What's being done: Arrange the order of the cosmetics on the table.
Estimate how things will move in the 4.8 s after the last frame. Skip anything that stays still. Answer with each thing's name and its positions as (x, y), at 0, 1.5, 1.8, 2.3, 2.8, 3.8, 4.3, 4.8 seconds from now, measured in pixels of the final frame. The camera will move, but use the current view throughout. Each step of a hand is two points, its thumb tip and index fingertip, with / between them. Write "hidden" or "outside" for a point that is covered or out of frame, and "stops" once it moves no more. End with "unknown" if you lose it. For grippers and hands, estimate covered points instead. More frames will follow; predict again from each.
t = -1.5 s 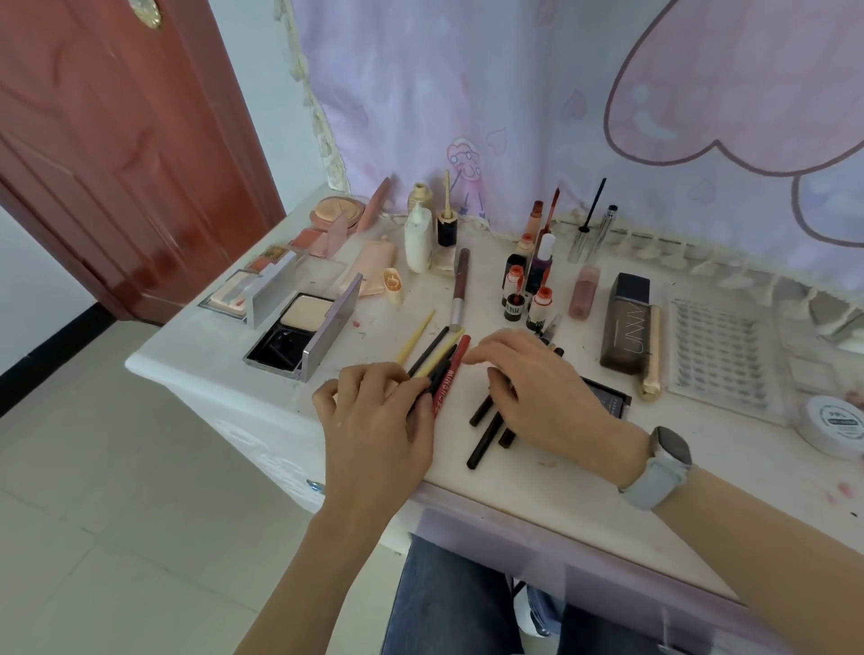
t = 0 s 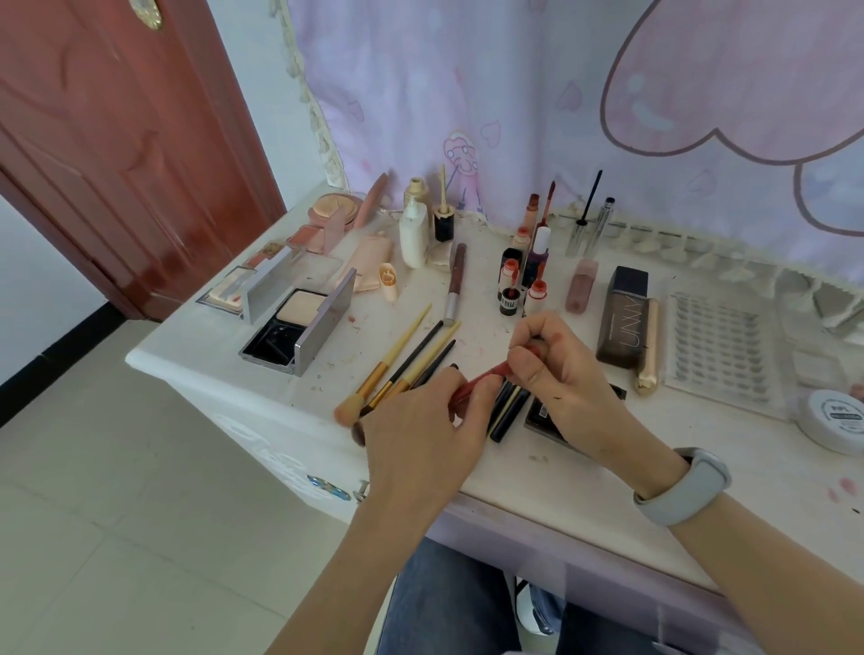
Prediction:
red eyeliner pen: (483, 381) (443, 378) (446, 369) stops
slim black eyeliner pen: (485, 400) (485, 400) (485, 400) (487, 389) (516, 326) (501, 378) (499, 372) (479, 366)
black eyeliner cap: hidden hidden hidden hidden (561, 294) hidden hidden (539, 328)
left hand: (497, 375)/(465, 418) (428, 392)/(425, 388) (458, 404)/(464, 381) (457, 407)/(464, 385) (464, 382)/(447, 347) (505, 376)/(513, 379) (493, 380)/(494, 385) (488, 388)/(476, 353)
right hand: (506, 349)/(506, 347) (477, 369)/(453, 363) (513, 382)/(491, 375) (493, 368)/(475, 368) (525, 321)/(528, 305) (516, 360)/(494, 348) (533, 344)/(511, 343) (566, 301)/(548, 304)

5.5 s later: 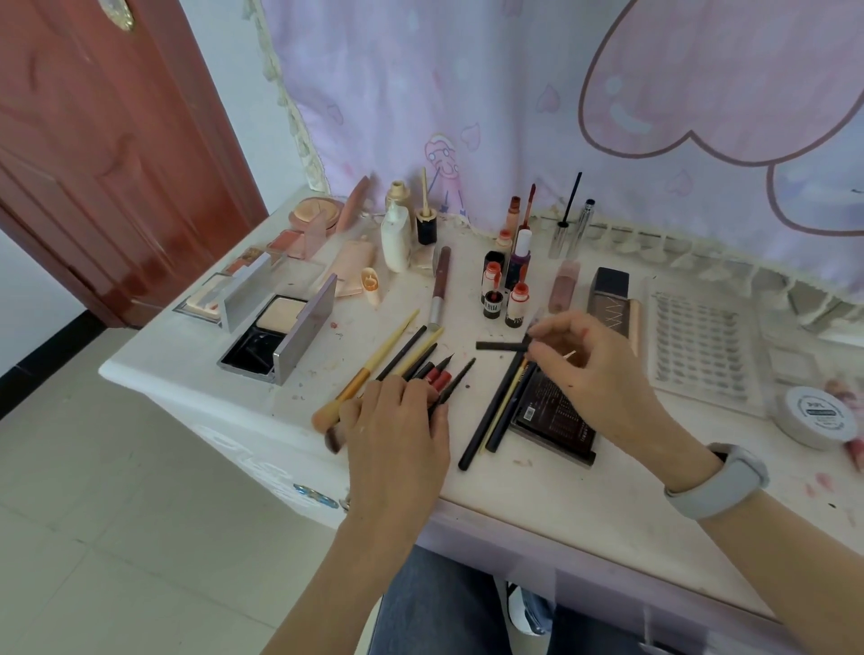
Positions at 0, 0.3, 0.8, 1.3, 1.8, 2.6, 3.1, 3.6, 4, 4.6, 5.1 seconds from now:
slim black eyeliner pen: (452, 384) (448, 379) (434, 400) stops
black eyeliner cap: (501, 347) (457, 401) (443, 397) stops
long black makeup pencil: (497, 398) (497, 398) (497, 398) (474, 433) (718, 212) (800, 340) (486, 514) (489, 434) stops
thin yellow makeup brush: (509, 392) (509, 392) (509, 392) (509, 392) (509, 392) (509, 392) (509, 392) (509, 392) (509, 392) (532, 361) (429, 306)
left hand: (438, 416)/(431, 407) (419, 401)/(422, 394) (440, 413)/(445, 397) (420, 404)/(428, 378) (536, 329)/(515, 285) (381, 419)/(378, 375) (354, 433)/(362, 427) (454, 435)/(455, 428) (449, 413)/(436, 412) (377, 409)/(370, 390) (359, 407)/(346, 378)
right hand: (526, 344)/(526, 335) (477, 376)/(462, 377) (486, 418)/(470, 412) (488, 399)/(476, 397) (645, 206)/(646, 194) (554, 296)/(523, 279) (472, 409)/(450, 400) (518, 375)/(494, 372) (496, 437)/(481, 423) (498, 437)/(493, 438) (430, 278)/(437, 269)

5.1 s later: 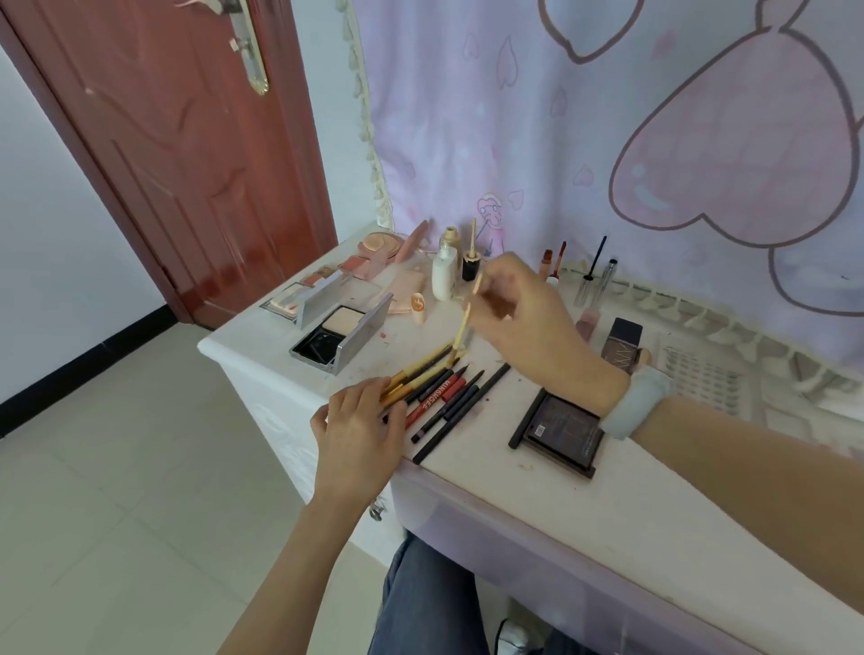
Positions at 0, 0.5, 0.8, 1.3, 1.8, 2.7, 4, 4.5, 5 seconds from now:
thin yellow makeup brush: (466, 317) (401, 356) (415, 355) (416, 359) hidden hidden hidden hidden hidden
reddish-brown lip gloss tube: (478, 302) (478, 302) (478, 302) (478, 302) (492, 306) (525, 316) (534, 361) (523, 379) (510, 385)
lip gloss wand with white cap: hidden hidden hidden hidden hidden (583, 314) (591, 354) (585, 370) (587, 367)
left hand: (396, 401)/(389, 377) (377, 401)/(369, 370) (397, 403)/(391, 380) (395, 403)/(391, 388) (486, 432)/(468, 387) (474, 391)/(481, 358) (489, 347)/(488, 375) (464, 361)/(474, 421) (444, 365)/(460, 426)
right hand: (469, 301)/(475, 294) (432, 329)/(437, 324) (457, 320)/(455, 331) (464, 328)/(470, 308) (496, 303)/(499, 301) (596, 295)/(597, 303) (606, 325)/(588, 336) (599, 345)/(572, 343) (597, 361)/(579, 355)

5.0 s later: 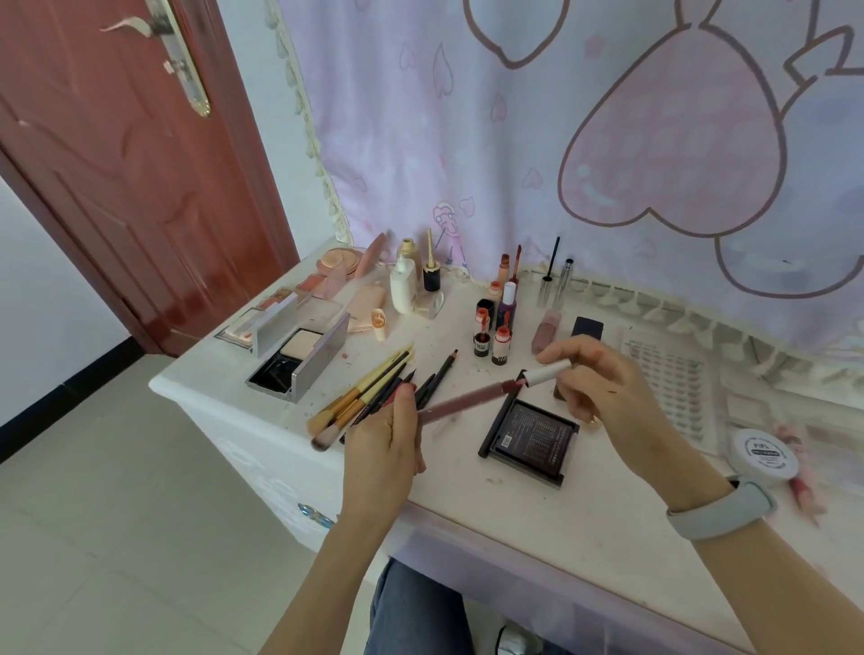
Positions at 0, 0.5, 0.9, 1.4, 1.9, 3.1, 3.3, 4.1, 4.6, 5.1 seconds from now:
reddish-brown lip gloss tube: (468, 400) (474, 410) (451, 396) (451, 426) (434, 417) (437, 414) (438, 414) (435, 406) stops
lip gloss wand with white cap: (545, 373) (588, 367) (620, 346) (568, 377) (487, 431) (451, 439) (453, 440) (455, 441) (446, 447) (446, 447)
left hand: (400, 386)/(422, 447) (427, 427)/(443, 423) (415, 421)/(420, 427) (429, 451)/(418, 455) (418, 436)/(411, 436) (417, 444)/(416, 436) (416, 441)/(413, 434) (415, 444)/(407, 442) (414, 444)/(409, 429) (435, 462)/(419, 429)
right hand: (555, 366)/(535, 362) (599, 349)/(583, 354) (626, 350)/(626, 339) (572, 382)/(578, 373) (495, 443)/(485, 437) (438, 473)/(444, 470) (443, 471)/(444, 473) (451, 482)/(448, 469) (474, 450)/(466, 433) (466, 435)/(490, 365)

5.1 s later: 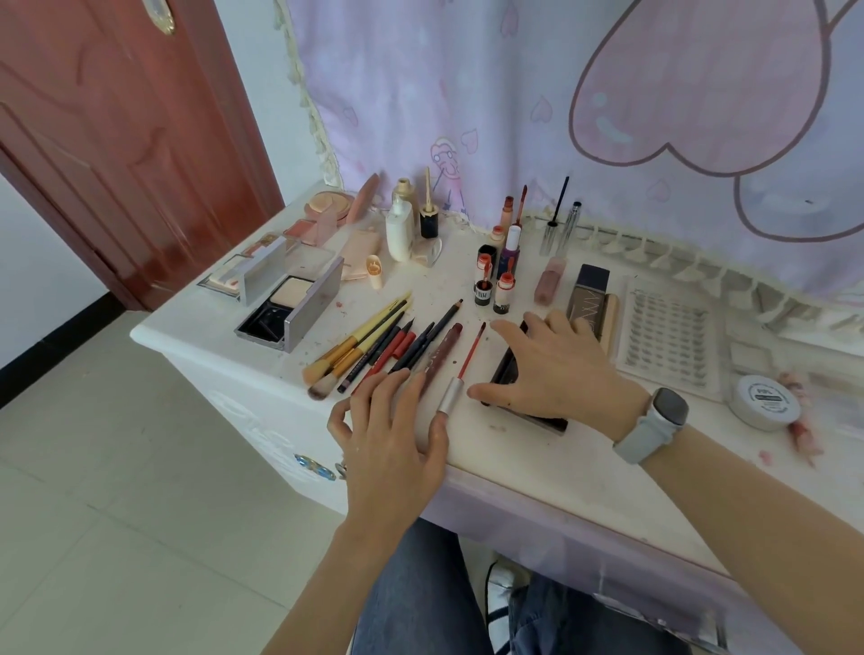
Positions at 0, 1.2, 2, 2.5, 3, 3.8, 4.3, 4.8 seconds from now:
reddish-brown lip gloss tube: (439, 357) (439, 357) (439, 357) (439, 357) (439, 357) (439, 357) (439, 357) (454, 366)
black eyebrow pen: (502, 367) (497, 344) (458, 360) (426, 320) (431, 317) (408, 356) (404, 364) (436, 345)
left hand: (437, 410)/(420, 378) (457, 371)/(450, 369) (440, 375)/(444, 359) (386, 378)/(370, 341) (369, 401)/(368, 384) (389, 400)/(381, 393) (342, 386)/(337, 344) (426, 361)/(423, 350)
right hand: (468, 384)/(492, 313) (515, 326)/(511, 318) (474, 335)/(463, 339) (468, 294)/(456, 296) (454, 322)/(448, 316) (432, 395)/(416, 389) (432, 393)/(414, 377) (475, 402)/(456, 388)

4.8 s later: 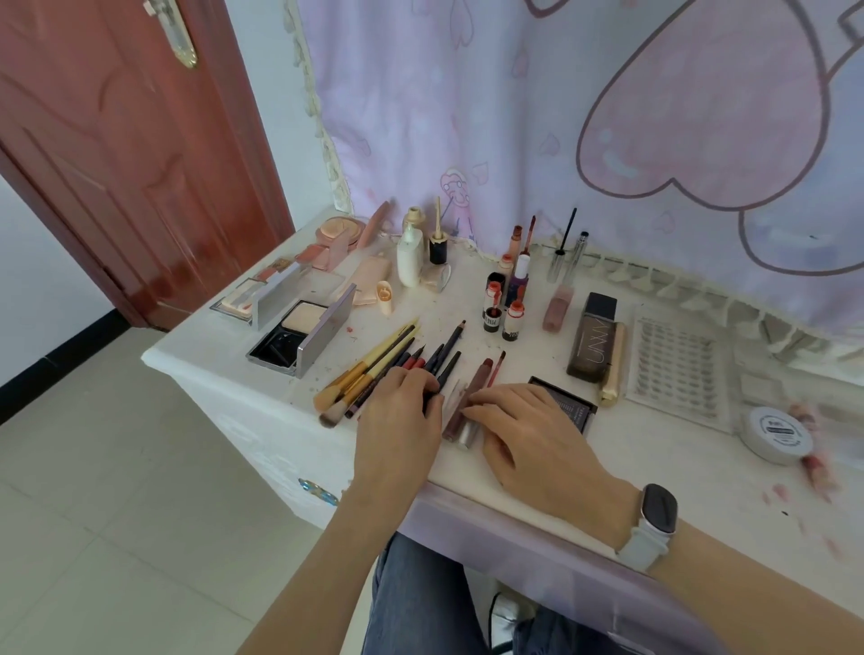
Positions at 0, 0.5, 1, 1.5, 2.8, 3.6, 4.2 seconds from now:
lip gloss wand with white cap: (470, 431) (499, 426) stops
black square eyeshadow palette: (562, 408) (542, 419) (519, 414) (561, 357) (504, 389) (531, 413) (555, 451)
left hand: (437, 388)/(433, 377) (437, 415)/(439, 401) (466, 423)/(459, 408) (509, 400)/(504, 359) (494, 356)/(513, 357) (517, 377)/(539, 390) (533, 417)/(501, 373)
right hand: (485, 431)/(467, 415) (506, 439)/(510, 383) (484, 435)/(495, 360) (567, 332)/(547, 317) (510, 414)/(484, 370) (541, 423)/(512, 382) (579, 361)/(557, 350)

